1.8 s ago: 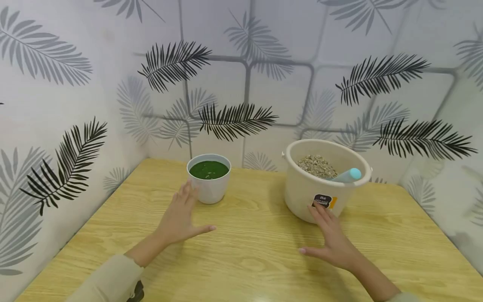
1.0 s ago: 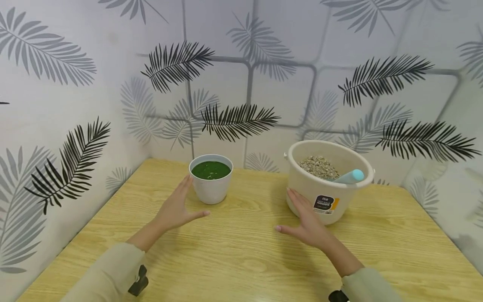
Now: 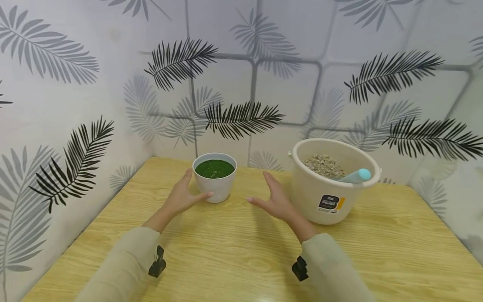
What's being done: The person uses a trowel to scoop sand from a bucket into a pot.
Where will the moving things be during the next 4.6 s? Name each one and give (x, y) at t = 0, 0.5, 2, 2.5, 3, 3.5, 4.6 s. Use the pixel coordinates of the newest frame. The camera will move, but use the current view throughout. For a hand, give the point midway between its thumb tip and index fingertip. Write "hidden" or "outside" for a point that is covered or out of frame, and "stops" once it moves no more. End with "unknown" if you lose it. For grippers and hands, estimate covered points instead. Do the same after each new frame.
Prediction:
small white pot with green filling: (215, 178) (215, 178) (217, 178) (220, 181) (222, 183) (222, 184) (227, 191)
left hand: (206, 177) (206, 172) (213, 171) (215, 174) (216, 175) (218, 176) (221, 180)
right hand: (257, 181) (243, 176) (234, 172) (235, 175) (235, 175) (236, 177) (241, 183)

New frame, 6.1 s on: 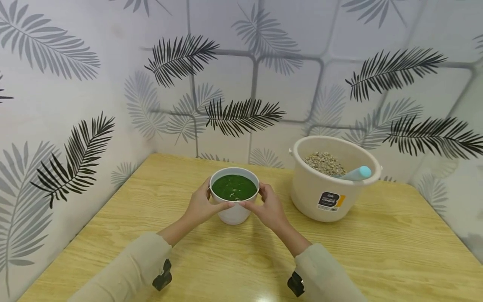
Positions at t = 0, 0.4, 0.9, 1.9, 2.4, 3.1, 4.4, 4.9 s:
small white pot with green filling: (235, 195) (236, 198) (239, 201) (242, 203) (245, 195) stops
left hand: (228, 186) (230, 188) (234, 191) (235, 193) (233, 186) (245, 181) (274, 168) (287, 166)
right hand: (248, 188) (250, 191) (254, 194) (257, 196) (272, 197) (310, 198) (367, 185) (373, 176)

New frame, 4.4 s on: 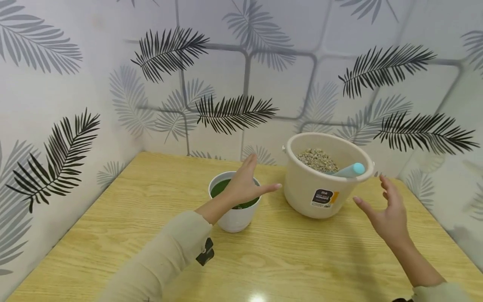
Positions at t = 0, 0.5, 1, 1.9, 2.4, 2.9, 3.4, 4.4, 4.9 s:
cream plastic bucket of sand: (325, 175) (325, 175) (325, 175) (326, 175) (326, 176) (325, 175) (325, 177) (328, 182) (330, 186)
left hand: (266, 166) (279, 164) (298, 161) (297, 159) (297, 159) (297, 159) (298, 160) (299, 165) (299, 168)
right hand: (359, 183) (364, 174) (357, 170) (348, 168) (351, 167) (351, 167) (352, 168) (355, 174) (357, 176)

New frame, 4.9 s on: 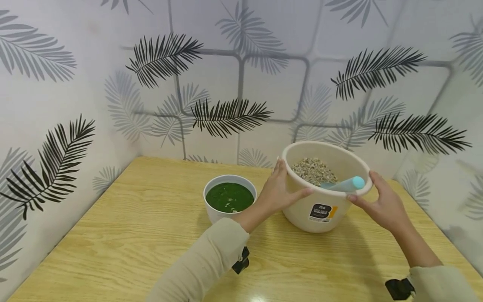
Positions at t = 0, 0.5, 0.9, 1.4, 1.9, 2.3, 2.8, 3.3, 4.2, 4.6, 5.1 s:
cream plastic bucket of sand: (324, 187) (325, 190) (327, 193) (327, 196) (328, 200) stops
light blue trowel: (343, 186) (343, 186) (343, 186) (343, 186) (343, 186) (343, 186) (343, 186) (343, 186) (332, 204) stops
right hand: (350, 178) (353, 182) (355, 185) (356, 188) (357, 193) (358, 194) (364, 191) (343, 193) (343, 198) (350, 195) (351, 191)

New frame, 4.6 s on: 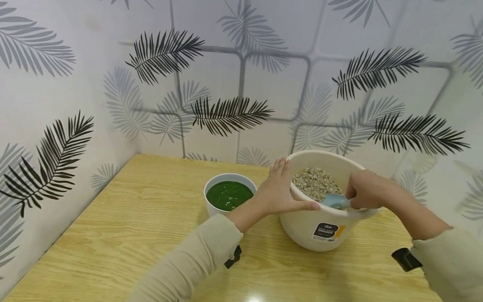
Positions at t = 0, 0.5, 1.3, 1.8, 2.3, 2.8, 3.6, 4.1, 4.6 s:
light blue trowel: (338, 201) (340, 200) (332, 202) (327, 200) (325, 200) (328, 194) (326, 188) (326, 184) (328, 184)
right hand: (351, 194) (352, 191) (343, 196) (336, 198) (337, 198) (340, 194) (338, 191) (331, 191) (333, 190)

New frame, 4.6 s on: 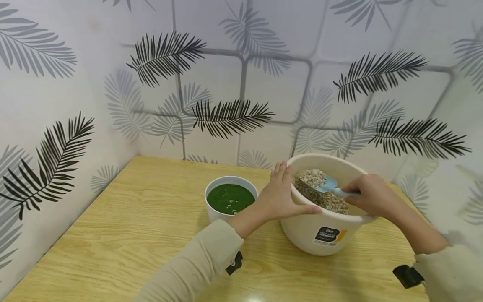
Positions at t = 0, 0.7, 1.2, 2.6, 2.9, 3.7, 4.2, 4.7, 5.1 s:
light blue trowel: (331, 187) (335, 188) (335, 189) (335, 187) (335, 186) (328, 180) (313, 178) (289, 182) (275, 185)
left hand: (302, 182) (290, 185) (271, 187) (227, 189) (223, 190) stops
right hand: (334, 193) (341, 194) (342, 196) (344, 195) (345, 194) (340, 188) (325, 187) (302, 190) (287, 192)

